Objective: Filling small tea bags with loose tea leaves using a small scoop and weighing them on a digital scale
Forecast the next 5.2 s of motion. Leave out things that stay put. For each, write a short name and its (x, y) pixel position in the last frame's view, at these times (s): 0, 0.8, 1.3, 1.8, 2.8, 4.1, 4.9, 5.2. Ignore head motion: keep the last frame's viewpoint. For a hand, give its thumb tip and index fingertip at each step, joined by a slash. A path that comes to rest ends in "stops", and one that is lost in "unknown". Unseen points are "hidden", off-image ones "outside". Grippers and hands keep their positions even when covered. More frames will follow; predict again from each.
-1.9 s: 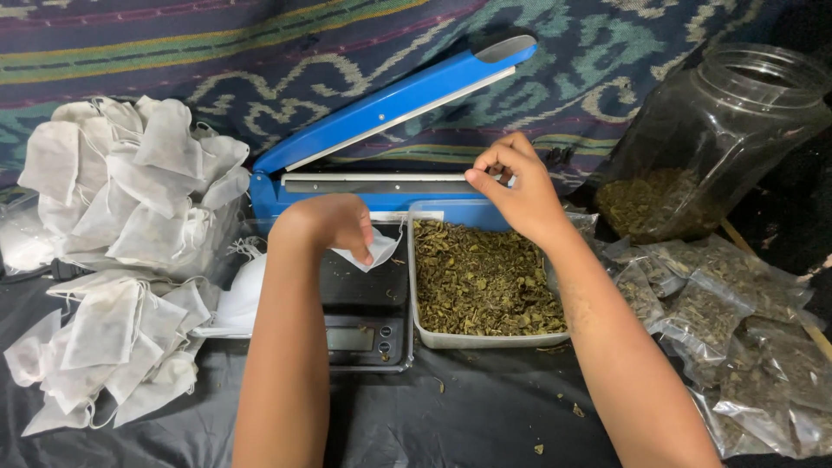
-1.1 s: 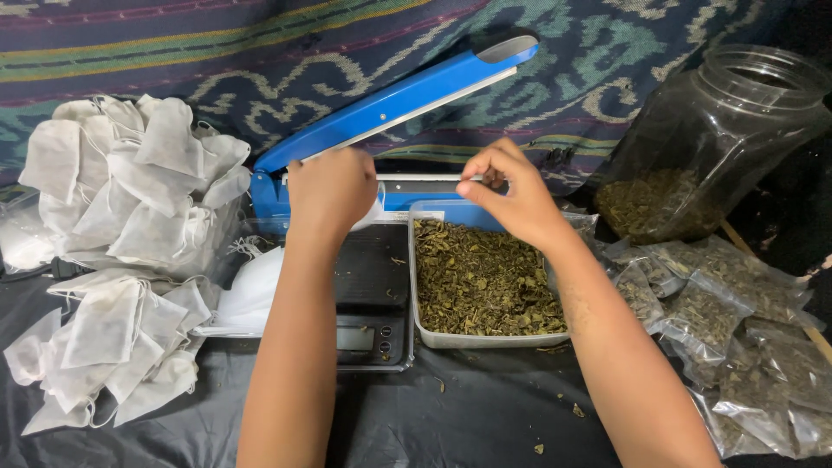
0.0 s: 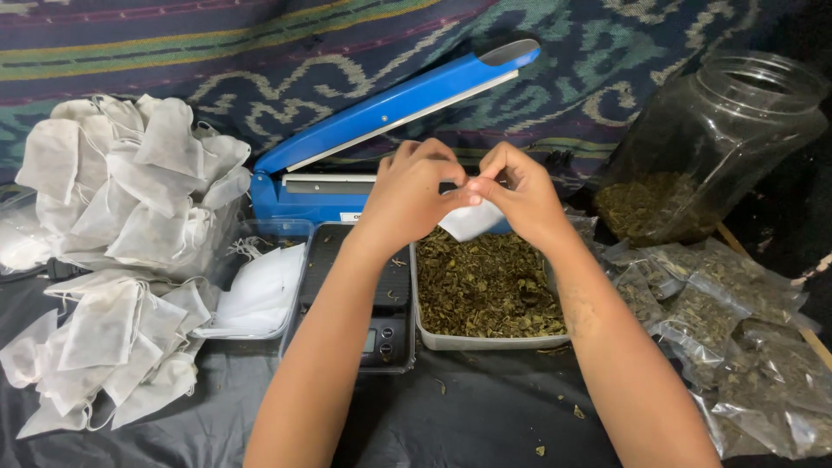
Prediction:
white drawstring tea bag: (471, 218) (441, 205) (414, 194) (199, 120) (133, 118) (119, 114) stops
white drawstring tea bag: (269, 276) (269, 276) (269, 276) (269, 276) (269, 276) (269, 276) (296, 218) (438, 200)
left hand: (473, 201)/(463, 193) (456, 168)/(461, 165) (408, 175)/(421, 180) (164, 103)/(162, 85) (112, 115)/(92, 84) (285, 240)/(284, 242) (290, 204)/(296, 172) (418, 187)/(395, 185)
right hand: (469, 181)/(483, 181) (511, 144)/(505, 159) (488, 162)/(493, 170) (467, 181)/(469, 174) (463, 184)/(459, 167) (456, 187)/(451, 176) (449, 198)/(450, 184) (454, 202)/(457, 179)

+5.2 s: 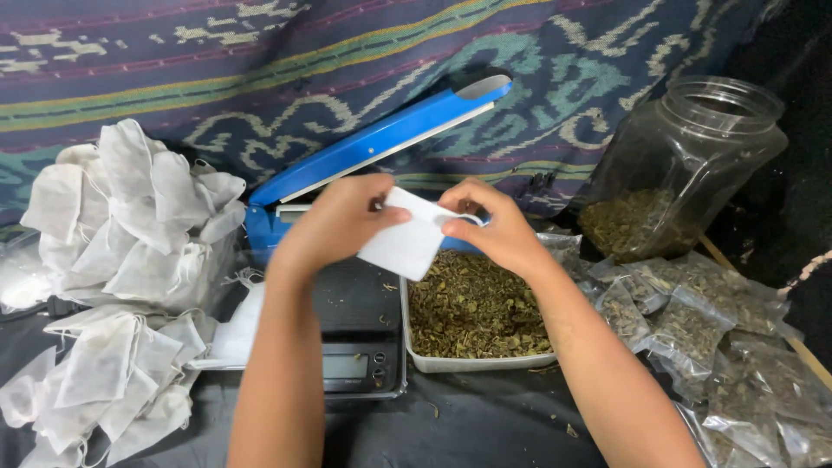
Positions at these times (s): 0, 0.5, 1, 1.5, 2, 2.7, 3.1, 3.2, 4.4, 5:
white drawstring tea bag: (407, 235) (422, 241) (414, 235) (433, 250) (435, 253) (422, 266) (419, 275) (423, 271) (413, 215) (409, 216)
left hand: (403, 217)/(382, 215) (434, 219)/(404, 222) (424, 193)/(435, 205) (443, 215)/(446, 213) (454, 223)/(456, 212) (441, 227)/(455, 222) (450, 235)/(463, 225) (454, 236)/(464, 219) (430, 240)/(428, 193) (423, 232)/(420, 198)
right hand: (438, 229)/(440, 207) (440, 224)/(445, 204) (447, 216)/(448, 214) (456, 209)/(456, 212) (474, 218)/(460, 238) (441, 274)/(430, 262) (434, 280)/(429, 273) (435, 275)/(434, 268) (468, 360)/(448, 303) (426, 308)/(414, 313)

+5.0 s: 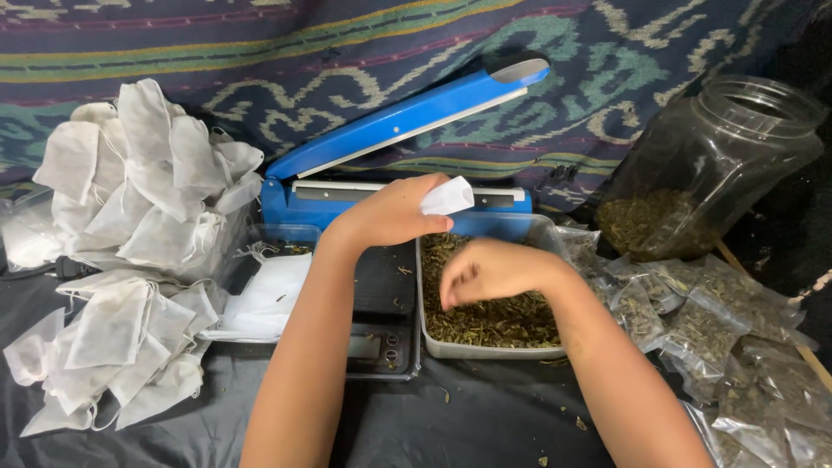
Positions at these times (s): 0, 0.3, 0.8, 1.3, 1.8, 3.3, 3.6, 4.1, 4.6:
white drawstring tea bag: (445, 200) (445, 202) (441, 201) (442, 203) (426, 218) (448, 191) (437, 215) (454, 234) (443, 195)
left hand: (452, 218)/(449, 183) (452, 219)/(450, 186) (445, 225)/(448, 187) (451, 233)/(451, 188) (422, 250)/(433, 207) (463, 219)/(458, 172) (447, 240)/(452, 207) (461, 263)/(464, 221) (449, 216)/(448, 200)
right hand: (448, 296)/(434, 301) (470, 344)/(446, 350) (454, 273)/(444, 275) (453, 310)/(463, 278) (455, 261)/(451, 257) (458, 304)/(443, 297) (468, 252)/(454, 240) (480, 228)/(469, 207) (484, 241)/(465, 244)

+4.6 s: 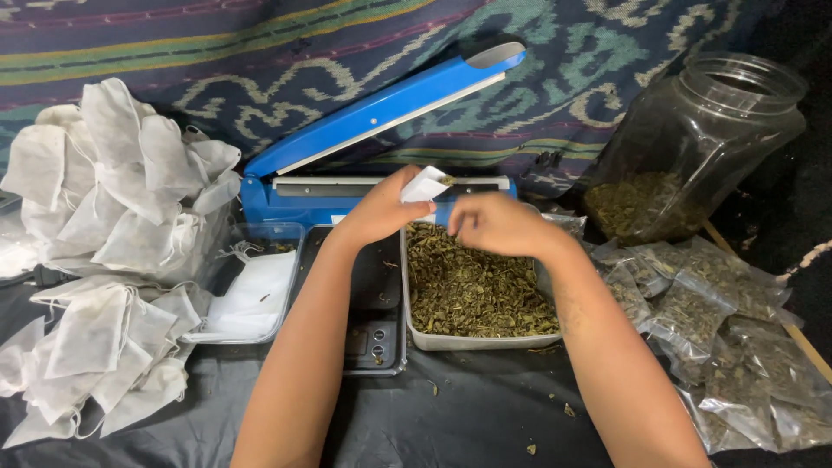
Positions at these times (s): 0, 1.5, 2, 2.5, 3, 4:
white drawstring tea bag: (424, 187) (434, 217) (410, 179) (386, 174) (407, 180) (423, 207)
left hand: (430, 207)/(430, 191) (441, 242)/(450, 218) (444, 207)/(448, 175) (401, 160)/(419, 145) (421, 206)/(424, 179) (452, 237)/(459, 210)
right hand: (466, 232)/(447, 235) (458, 208)/(441, 181) (479, 191)/(459, 177) (456, 317)/(434, 294) (450, 230)/(440, 212) (489, 179)/(473, 169)

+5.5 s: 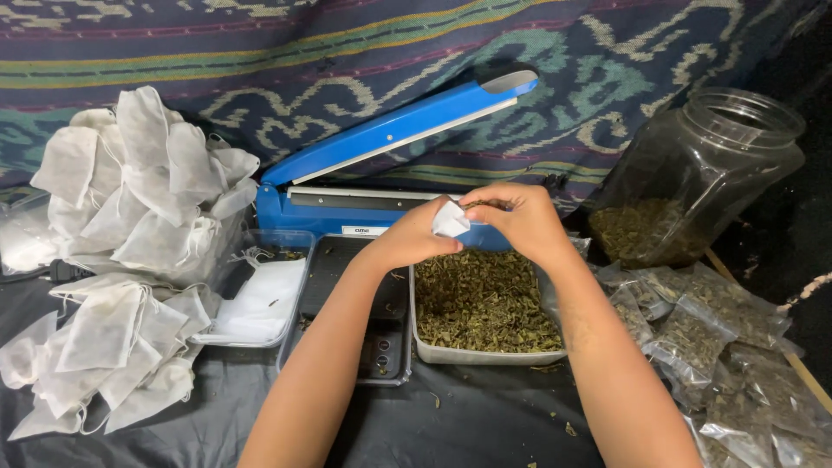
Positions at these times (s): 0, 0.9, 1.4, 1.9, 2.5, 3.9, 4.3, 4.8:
white drawstring tea bag: (449, 221) (439, 228) (456, 243) (456, 235) (448, 237) (353, 221) (348, 276) (357, 282)
left hand: (458, 247)/(461, 220) (462, 237)/(462, 181) (465, 215)/(461, 214) (456, 213)/(455, 214) (459, 231)/(454, 196) (344, 210)/(352, 204) (370, 263)/(372, 255) (377, 289)/(360, 266)
right hand: (467, 210)/(463, 196) (467, 209)/(458, 202) (462, 212)/(467, 217) (463, 214)/(467, 215) (447, 248)/(460, 243) (465, 200)/(462, 188) (464, 203)/(459, 193) (462, 208)/(456, 195)

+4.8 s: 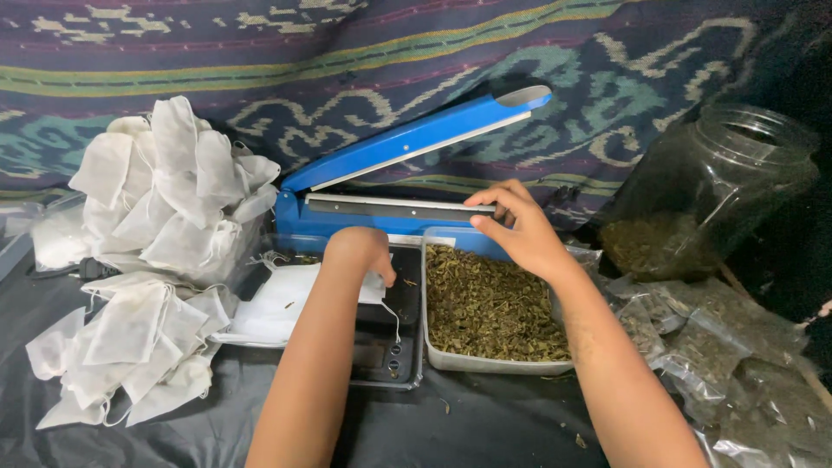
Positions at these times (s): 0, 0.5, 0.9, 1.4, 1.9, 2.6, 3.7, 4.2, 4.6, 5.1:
white drawstring tea bag: (370, 287) (393, 234) (454, 239) (476, 222) (461, 211) (458, 237) (460, 243) (463, 224) (472, 230) (469, 231)
left hand: (390, 295)/(374, 273) (380, 213)/(392, 176) (436, 214)/(452, 179) (480, 241)/(483, 200) (485, 222)/(465, 208) (475, 261)/(462, 239) (478, 258)/(490, 230) (482, 244)/(489, 223) (480, 248)/(484, 220) (489, 251)/(492, 228)
right hand: (477, 217)/(471, 205) (460, 244)/(472, 240) (471, 225)/(481, 244) (490, 212)/(501, 235) (481, 327)/(478, 294) (481, 257)/(482, 235) (496, 326)/(476, 295) (493, 309)/(479, 302) (494, 224)/(491, 209) (502, 205)/(493, 194)

